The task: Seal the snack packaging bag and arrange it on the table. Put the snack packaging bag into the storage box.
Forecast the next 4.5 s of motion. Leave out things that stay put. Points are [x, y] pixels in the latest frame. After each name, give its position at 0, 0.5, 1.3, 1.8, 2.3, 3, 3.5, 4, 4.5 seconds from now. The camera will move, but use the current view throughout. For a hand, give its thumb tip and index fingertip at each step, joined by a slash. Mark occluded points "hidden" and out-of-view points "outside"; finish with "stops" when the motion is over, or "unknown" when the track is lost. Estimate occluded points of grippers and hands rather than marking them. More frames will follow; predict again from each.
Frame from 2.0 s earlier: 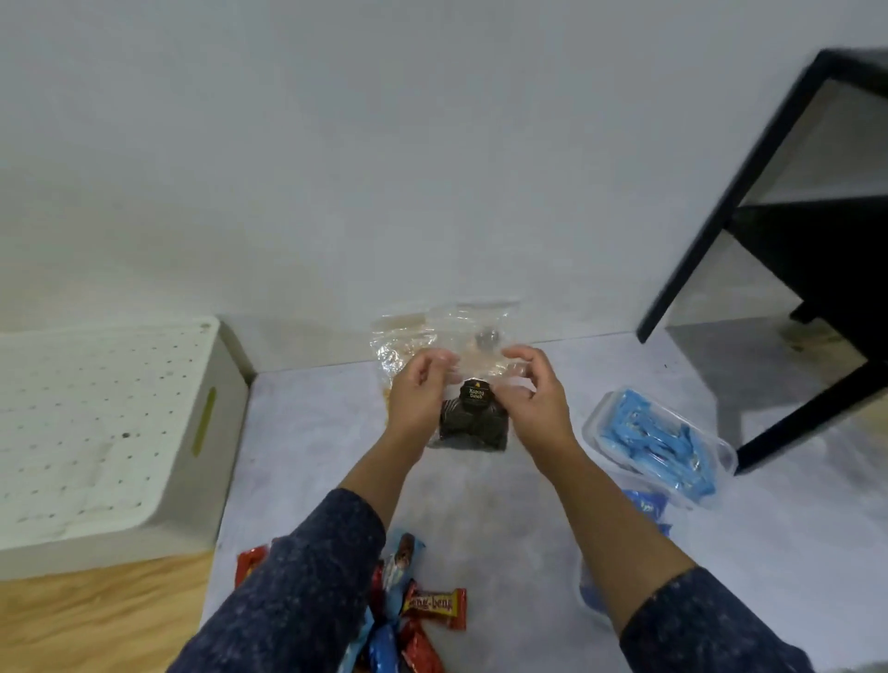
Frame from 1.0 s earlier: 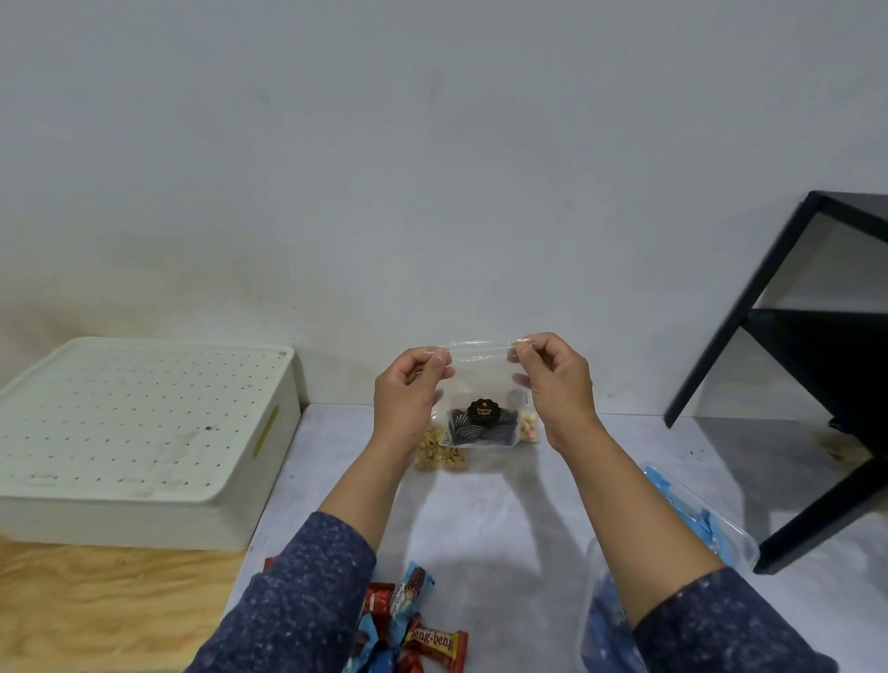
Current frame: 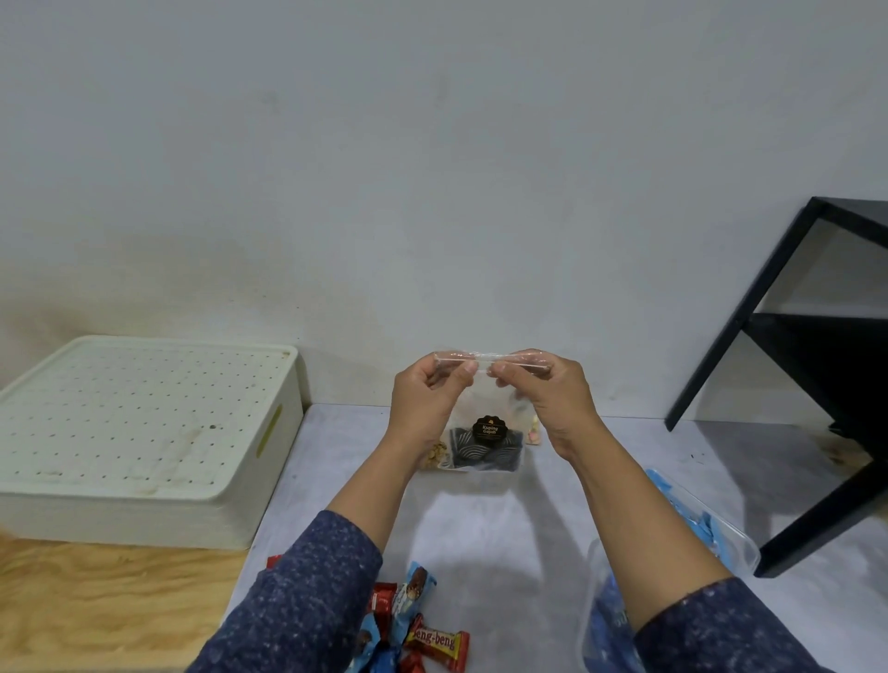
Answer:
zip bag of dark striped cookies: [487, 420] [487, 426] [465, 430] [510, 458] [517, 440] [522, 426] stops
left hand: [472, 362]/[473, 359] [475, 362]/[475, 369] [449, 361]/[444, 350] [488, 425]/[506, 404] [505, 410]/[513, 392] [458, 417]/[437, 396] [229, 473]/[194, 463] [165, 474]/[107, 466] [169, 462]/[98, 454]
right hand: [491, 365]/[494, 364] [481, 373]/[481, 372] [473, 404]/[460, 385] [523, 424]/[518, 406] [540, 398]/[526, 388] [530, 431]/[545, 438] [342, 460]/[371, 432] [213, 457]/[233, 402] [196, 443]/[251, 408]

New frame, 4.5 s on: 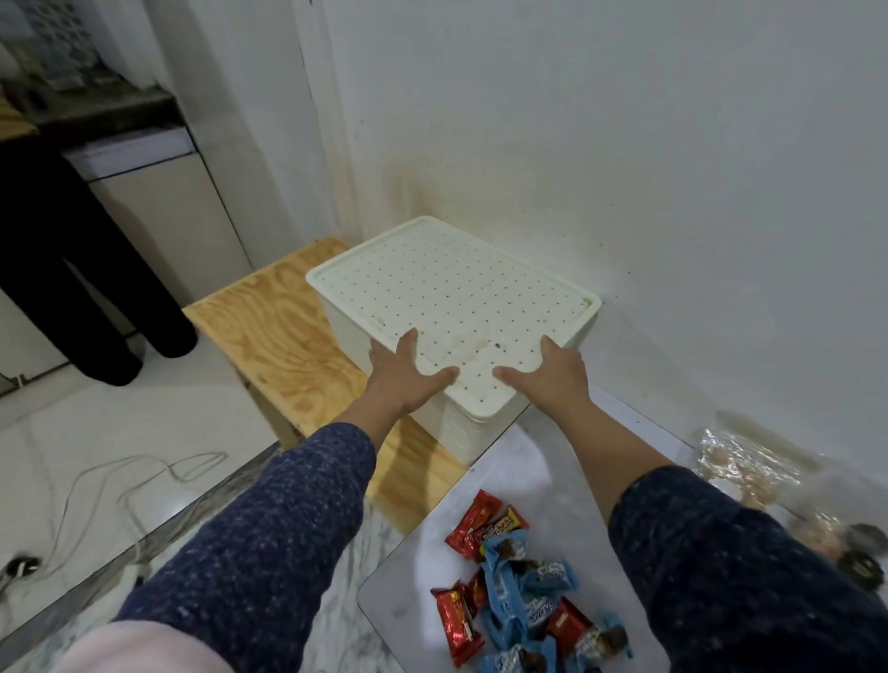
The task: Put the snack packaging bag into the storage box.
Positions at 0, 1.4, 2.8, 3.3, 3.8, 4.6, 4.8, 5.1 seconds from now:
zip bag of dark striped cookies: [855, 572] [855, 572] [855, 572] [855, 572] [855, 572] [855, 572] [855, 572] [826, 578]
zip bag of small yellow snacks: [735, 472] [735, 472] [735, 472] [735, 472] [735, 472] [735, 472] [735, 472] [722, 513]
white perforated box lid: [451, 305] [247, 229] [284, 294] [273, 290] stops
left hand: [457, 368]/[411, 327] [145, 281]/[123, 247] [205, 295]/[199, 284] [184, 302]/[187, 295] [403, 414]/[399, 384] [748, 537]/[730, 491] [739, 509]/[738, 469] [730, 504]/[739, 473]
right hand: [487, 368]/[535, 355] [182, 278]/[257, 259] [256, 318]/[279, 315] [246, 358]/[292, 352] [477, 541]/[527, 547] [864, 670]/outside [836, 605]/[873, 577] [824, 584]/[854, 563]

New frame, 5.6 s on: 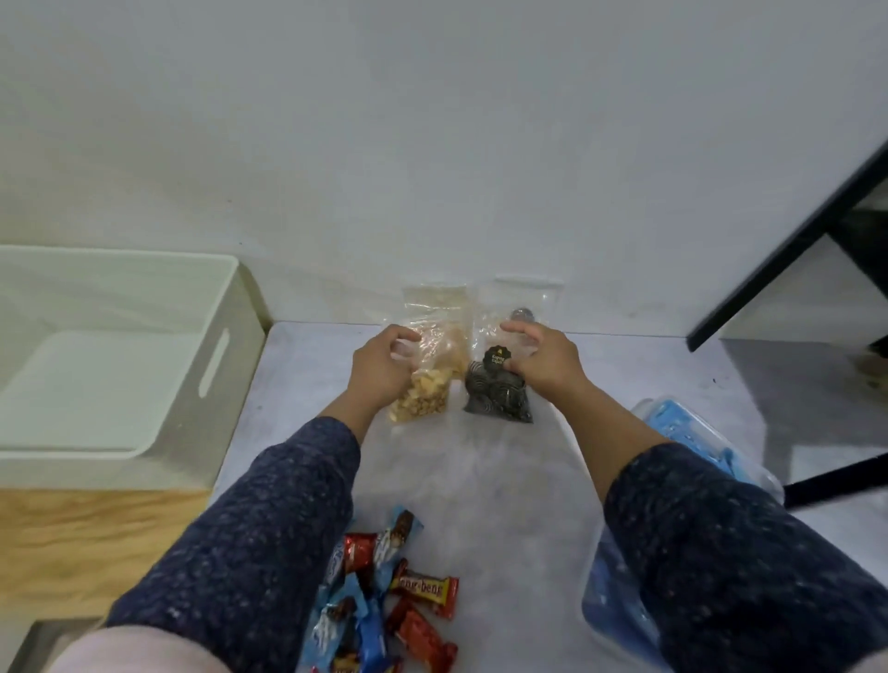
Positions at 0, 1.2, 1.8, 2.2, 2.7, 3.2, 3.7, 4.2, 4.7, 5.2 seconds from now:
zip bag of dark striped cookies: [499, 375] [136, 304] [191, 328] [197, 323] stops
zip bag of small yellow snacks: [423, 377] [47, 329] [148, 345] [144, 348] [144, 348] [144, 348] [144, 348] [144, 348] [144, 348] hidden
zip bag of orange crackers: [444, 333] [444, 333] [444, 333] [444, 333] [444, 333] [444, 333] [444, 333] [454, 344] [410, 330] [139, 254]
zip bag of pastel marshmallows: [519, 314] [519, 314] [519, 314] [519, 314] [519, 314] [519, 314] [519, 314] [514, 334] [498, 339] [274, 251]
left hand: [407, 362]/[419, 341] [18, 297]/[17, 281] [134, 324]/[136, 303] [34, 233]/outside [134, 257]/[79, 211] [398, 304]/[355, 266] [468, 340]/[447, 309] [465, 343]/[447, 314] [425, 331]/[426, 302] [182, 234]/[168, 166]
right hand: [506, 365]/[500, 327] [134, 298]/[104, 273] [190, 317]/[196, 297] [109, 277]/[171, 251] [266, 291]/[356, 236] [532, 324]/[593, 284] [553, 347]/[557, 313] [519, 333]/[516, 313] [498, 327]/[489, 294] [289, 236]/[272, 186]

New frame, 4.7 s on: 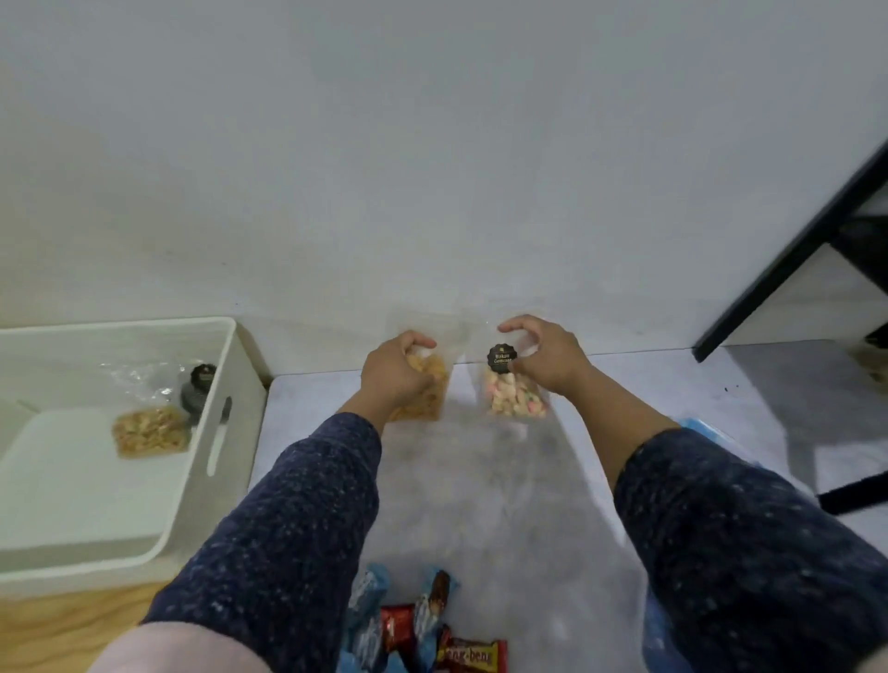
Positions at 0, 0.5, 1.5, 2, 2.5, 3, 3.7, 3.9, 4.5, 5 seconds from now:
zip bag of orange crackers: [422, 377] [195, 328] [118, 448] [121, 454] stops
zip bag of pastel marshmallows: [512, 377] [305, 318] [175, 427] stops
clear tub of light blue packets: [708, 436] [708, 436] [708, 436] [708, 436] [708, 436] [708, 436] [708, 436] [708, 436] [722, 452] [744, 481]
left hand: [436, 375]/[434, 345] [181, 314]/[162, 244] [89, 426]/[90, 398] [77, 397]/[85, 359] outside [312, 377]/[280, 338] [725, 481]/[688, 440] [704, 493]/[687, 466] [700, 464]/[668, 403] [718, 493]/[696, 408]
right hand: [511, 365]/[498, 331] [299, 309]/[276, 258] [170, 418]/[134, 400] [161, 391]/[167, 341] [56, 319]/[147, 269] [449, 452]/[550, 384] [846, 554]/[886, 521] [789, 529]/[786, 483] [706, 455]/[705, 404] [739, 480]/[750, 418]

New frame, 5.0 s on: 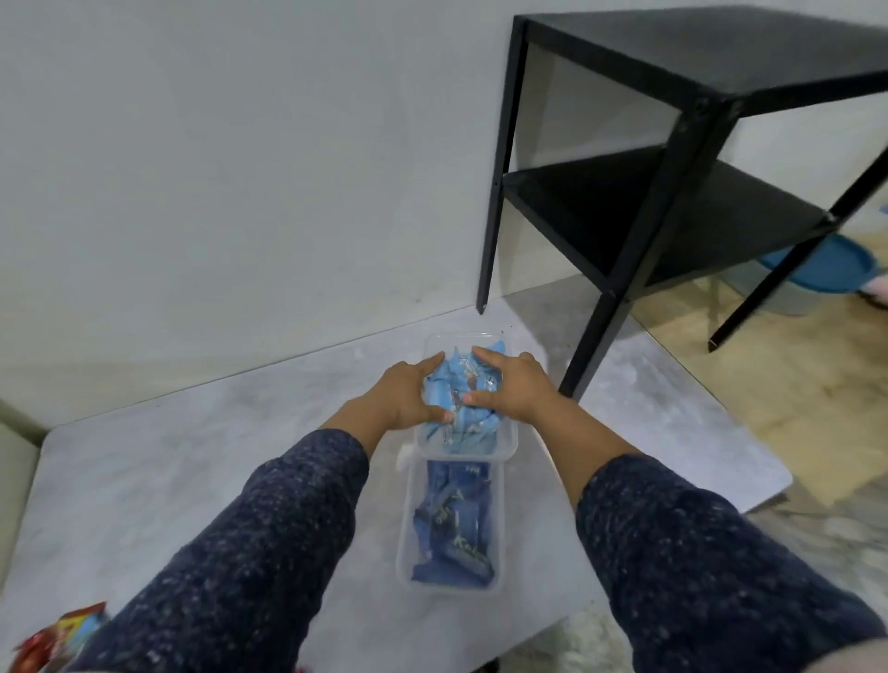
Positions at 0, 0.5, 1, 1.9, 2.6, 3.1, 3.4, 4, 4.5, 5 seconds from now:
clear tub of light blue packets: [466, 398] [459, 521] [407, 519] outside outside outside outside stops
clear tub of dark blue packets: [455, 520] [459, 570] [414, 567] outside outside outside outside stops
bunch of blue and red wrapped candy bars: [72, 638] [72, 638] [72, 638] [72, 638] [72, 638] [72, 638] [72, 638] [72, 638] [72, 638] [159, 653]
left hand: [453, 414]/[439, 351] [443, 579]/[428, 476] [396, 579]/[366, 470] outside outside outside outside outside outside outside/[121, 640]
right hand: [461, 399]/[476, 347] [459, 568]/[488, 483] [416, 570]/[436, 463] outside outside outside outside outside outside/[39, 640] outside/[137, 646]

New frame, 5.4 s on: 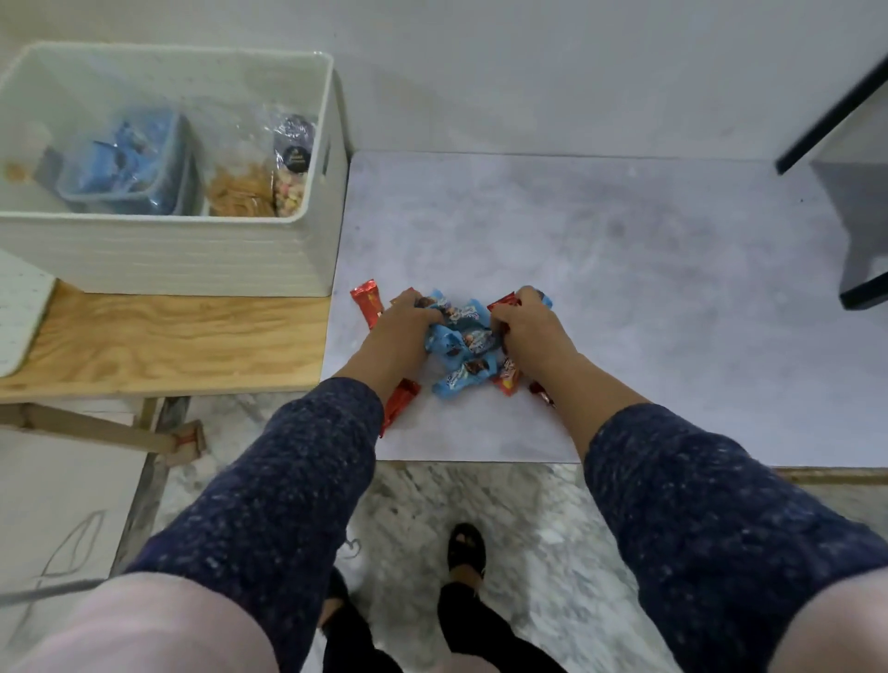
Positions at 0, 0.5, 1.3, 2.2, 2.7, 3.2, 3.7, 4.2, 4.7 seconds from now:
bunch of blue and red wrapped candy bars: [462, 330] [453, 220] [214, 189] hidden hidden [282, 209] stops
handful of red wrapped candy bars: [380, 333] [380, 333] [380, 333] [380, 333] [380, 333] [416, 318] [407, 314] [396, 328] [225, 134]
handful of mostly blue wrapped candy bars: [499, 377] [499, 377] [499, 377] [499, 377] [499, 377] [472, 329] [463, 320] [470, 335] [304, 165]
left hand: [427, 341]/[440, 318] [428, 247]/[433, 224] [174, 204]/[182, 155] [387, 377]/[327, 286] [437, 417]/[385, 323] [434, 368]/[437, 290] [423, 334]/[409, 320] [412, 349]/[396, 334] [227, 145]/[200, 121]
right hand: [512, 327]/[497, 319] [503, 221]/[493, 216] [211, 173]/[211, 156] [429, 368]/[494, 274] [492, 431]/[534, 336] [446, 373]/[448, 298] [428, 337]/[444, 319] [452, 355]/[463, 329] [274, 204]/[294, 160]

